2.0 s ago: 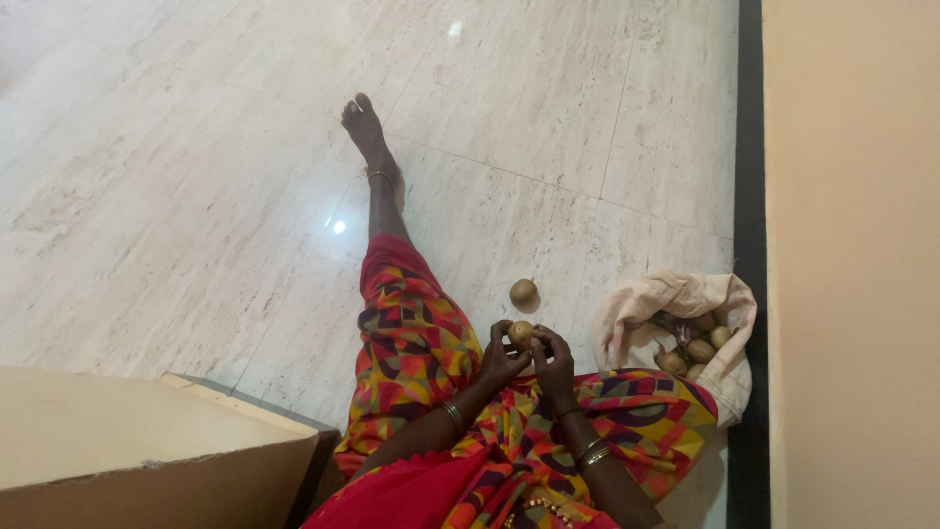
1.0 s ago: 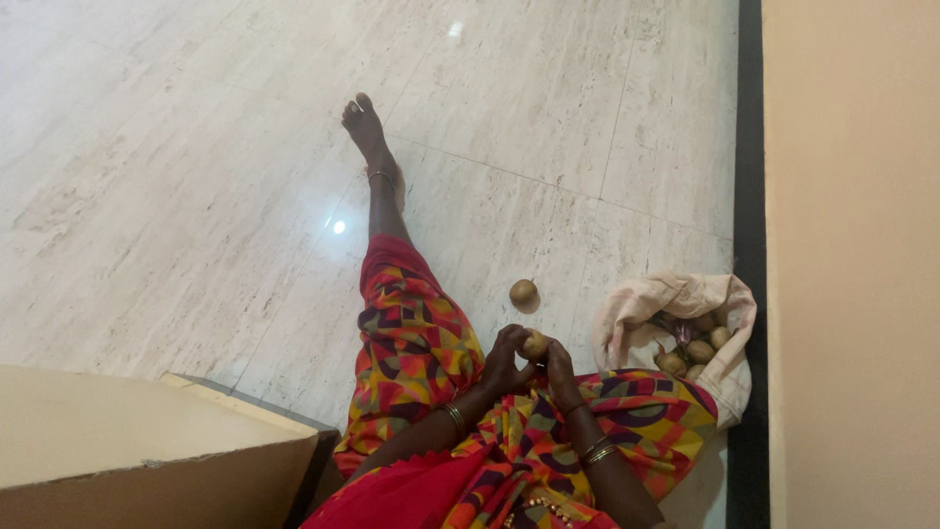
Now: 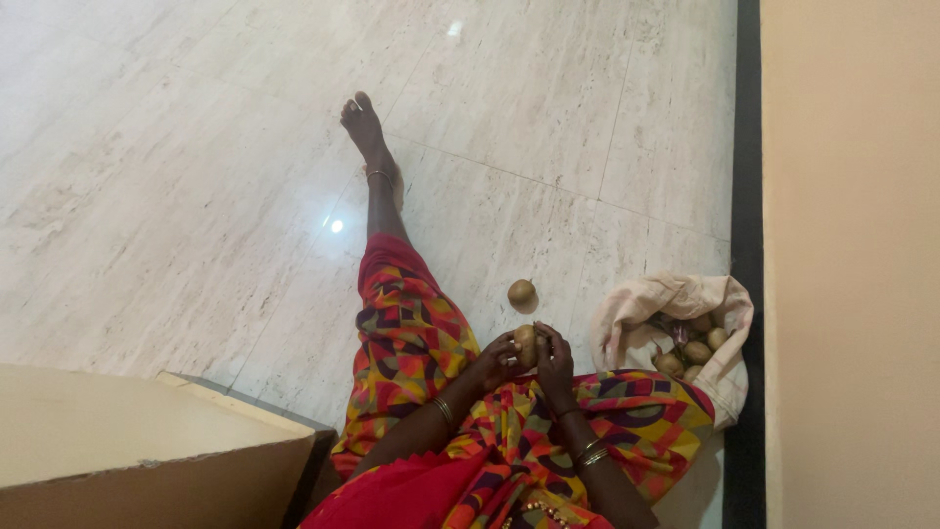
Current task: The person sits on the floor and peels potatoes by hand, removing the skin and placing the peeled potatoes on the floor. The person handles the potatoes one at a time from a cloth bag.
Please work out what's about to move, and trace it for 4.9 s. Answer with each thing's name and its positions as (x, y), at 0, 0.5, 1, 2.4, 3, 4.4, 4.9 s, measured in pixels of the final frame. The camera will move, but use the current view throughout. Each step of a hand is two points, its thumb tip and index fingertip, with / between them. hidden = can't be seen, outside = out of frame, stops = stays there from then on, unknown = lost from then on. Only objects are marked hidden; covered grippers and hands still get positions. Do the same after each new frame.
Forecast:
left hand: (520, 342)/(526, 331) (514, 331)/(538, 345) (506, 329)/(517, 330) (516, 328)/(521, 332) (529, 348)/(538, 345) (526, 345)/(532, 332) (519, 334)/(526, 333)
right hand: (541, 339)/(539, 325) (547, 334)/(539, 328) (545, 332)/(539, 326) (527, 348)/(520, 333) (553, 331)/(545, 324) (547, 330)/(544, 317) (533, 340)/(529, 328)

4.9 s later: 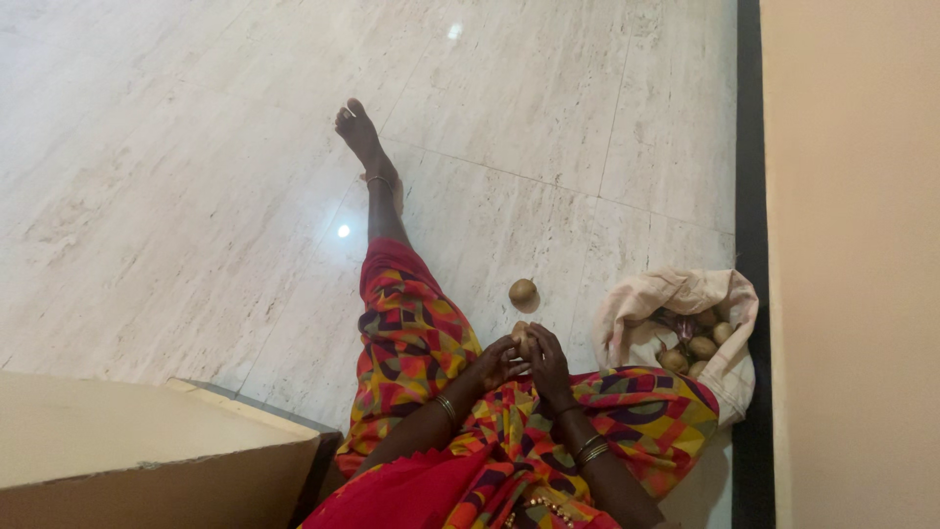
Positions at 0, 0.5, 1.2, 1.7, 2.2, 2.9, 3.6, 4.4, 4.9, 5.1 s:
brown oval potato: (524, 339) (527, 348) (519, 334) (529, 349) (535, 350) (532, 351) (541, 360) (516, 338) (519, 339) (523, 343)
left hand: (519, 335)/(527, 334) (528, 348)/(537, 337) (516, 329)/(522, 334) (528, 344)/(536, 337) (529, 348)/(538, 339) (534, 346)/(540, 340) (537, 366)/(536, 351) (509, 328)/(526, 337) (527, 346)/(521, 327) (526, 352)/(522, 327)
right hand: (533, 341)/(529, 329) (532, 337)/(528, 327) (523, 346)/(519, 328) (539, 335)/(531, 323) (554, 334)/(543, 323) (536, 340)/(528, 329) (556, 334)/(541, 327) (525, 348)/(519, 332) (534, 347)/(527, 331) (536, 343)/(528, 329)

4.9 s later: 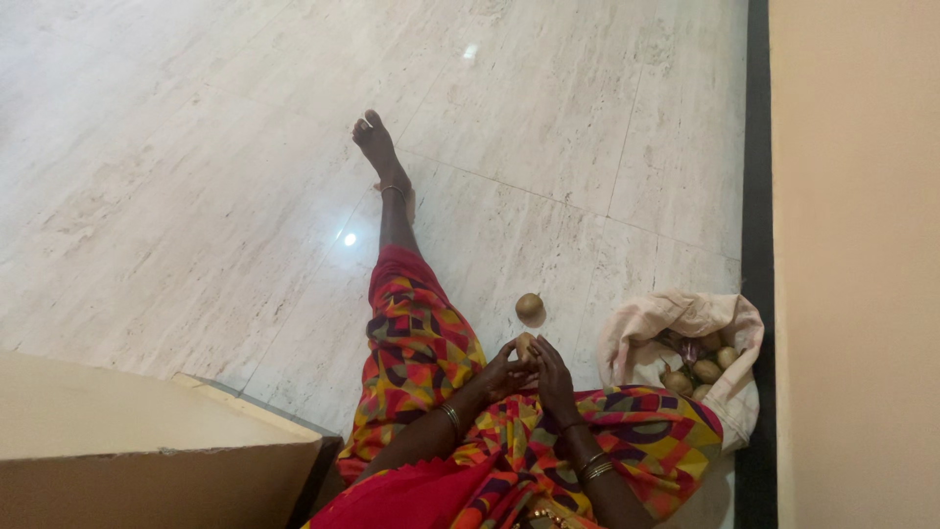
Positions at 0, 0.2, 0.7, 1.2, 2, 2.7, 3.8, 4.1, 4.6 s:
brown oval potato: (526, 347) (529, 351) (530, 353) (526, 347) (517, 353) (542, 368) (535, 357) stops
left hand: (533, 355)/(527, 335) (532, 360)/(529, 336) (524, 342)/(529, 342) (528, 345)/(530, 337) (512, 335)/(528, 342) (539, 372)/(544, 350) (540, 368)/(536, 342) (545, 382)/(534, 346) (536, 380)/(547, 352)
right hand: (540, 356)/(534, 340) (542, 352)/(535, 338) (551, 346)/(540, 340) (536, 353)/(530, 341) (536, 357)/(524, 347) (557, 351)/(546, 340) (550, 345)/(540, 334) stops

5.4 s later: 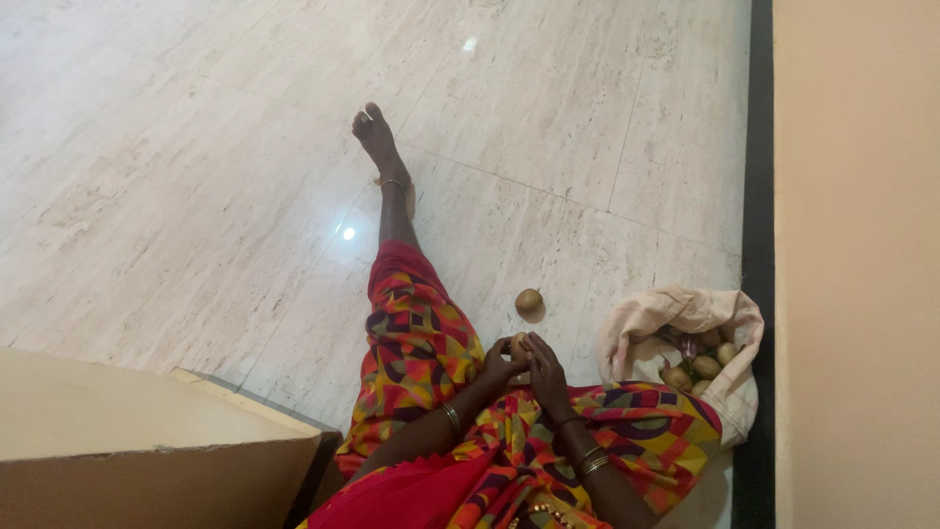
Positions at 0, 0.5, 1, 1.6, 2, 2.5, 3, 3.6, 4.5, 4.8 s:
brown oval potato: (520, 348) (518, 351) (514, 347) (498, 303) (501, 294) stops
brown oval potato: (707, 367) (707, 367) (707, 367) (707, 367) (708, 365) (710, 363) (712, 360) (684, 311) (526, 370) (540, 382)
left hand: (534, 355)/(522, 336) (512, 334)/(529, 343) (507, 323)/(524, 349) (513, 305)/(487, 296) (511, 301)/(493, 282) (484, 301)/(464, 289) (490, 307)/(479, 292) (573, 391)/(564, 393) (531, 341)/(550, 369) (548, 360)/(556, 373)
right hand: (529, 353)/(524, 338) (522, 364)/(520, 337) (525, 366)/(511, 344) (551, 352)/(544, 340) (702, 307)/(703, 298) (697, 344)/(692, 344) (686, 375)/(694, 348) (680, 311)/(690, 298) (535, 357)/(538, 348) (556, 341)/(548, 347)

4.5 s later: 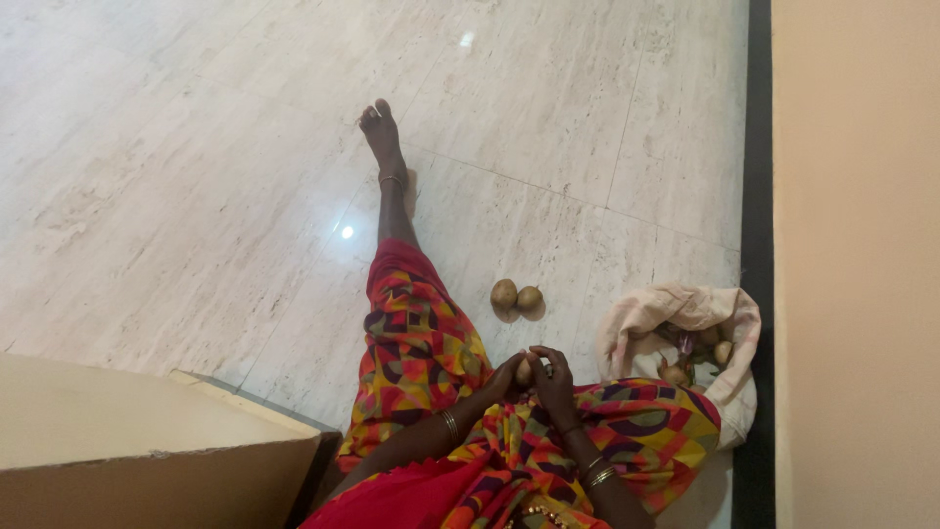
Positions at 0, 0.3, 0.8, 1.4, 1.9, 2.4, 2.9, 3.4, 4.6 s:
brown oval potato: (524, 370) (539, 383) (534, 386) (525, 352) (526, 347) (537, 352) (519, 345) (529, 353) (514, 337)
left hand: (529, 341)/(548, 369) (547, 361)/(554, 373) (546, 369)/(549, 374) (527, 346)/(536, 347) (527, 350)/(524, 335) (530, 352)/(536, 336) (517, 338)/(520, 336) (531, 352)/(528, 340) (504, 329)/(517, 330)
right hand: (534, 357)/(537, 349) (555, 341)/(547, 347) (553, 346)/(544, 340) (527, 356)/(527, 340) (535, 351)/(534, 332) (555, 345)/(553, 334) (536, 354)/(533, 342) (543, 351)/(541, 339) (530, 357)/(526, 345)

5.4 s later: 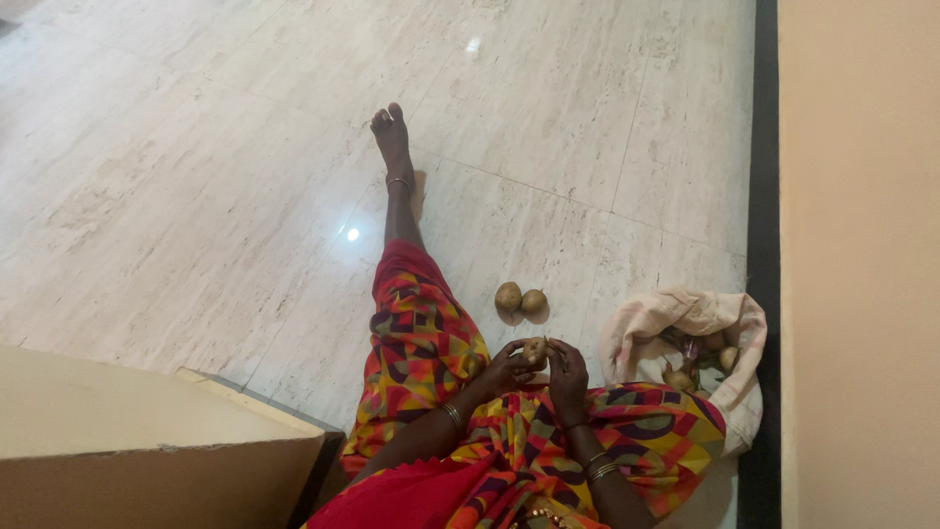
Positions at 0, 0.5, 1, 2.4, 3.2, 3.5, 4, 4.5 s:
left hand: (536, 355)/(533, 338) (543, 365)/(549, 352) (525, 342)/(526, 341) (526, 342)/(524, 338) (530, 348)/(543, 351) (529, 343)/(540, 353) (517, 336)/(530, 340) (527, 345)/(523, 334)
right hand: (552, 351)/(552, 341) (565, 343)/(550, 339) (535, 359)/(532, 336) (541, 358)/(538, 344) (557, 352)/(550, 339) (554, 353)/(546, 341) (549, 357)/(540, 347) (547, 359)/(537, 346)

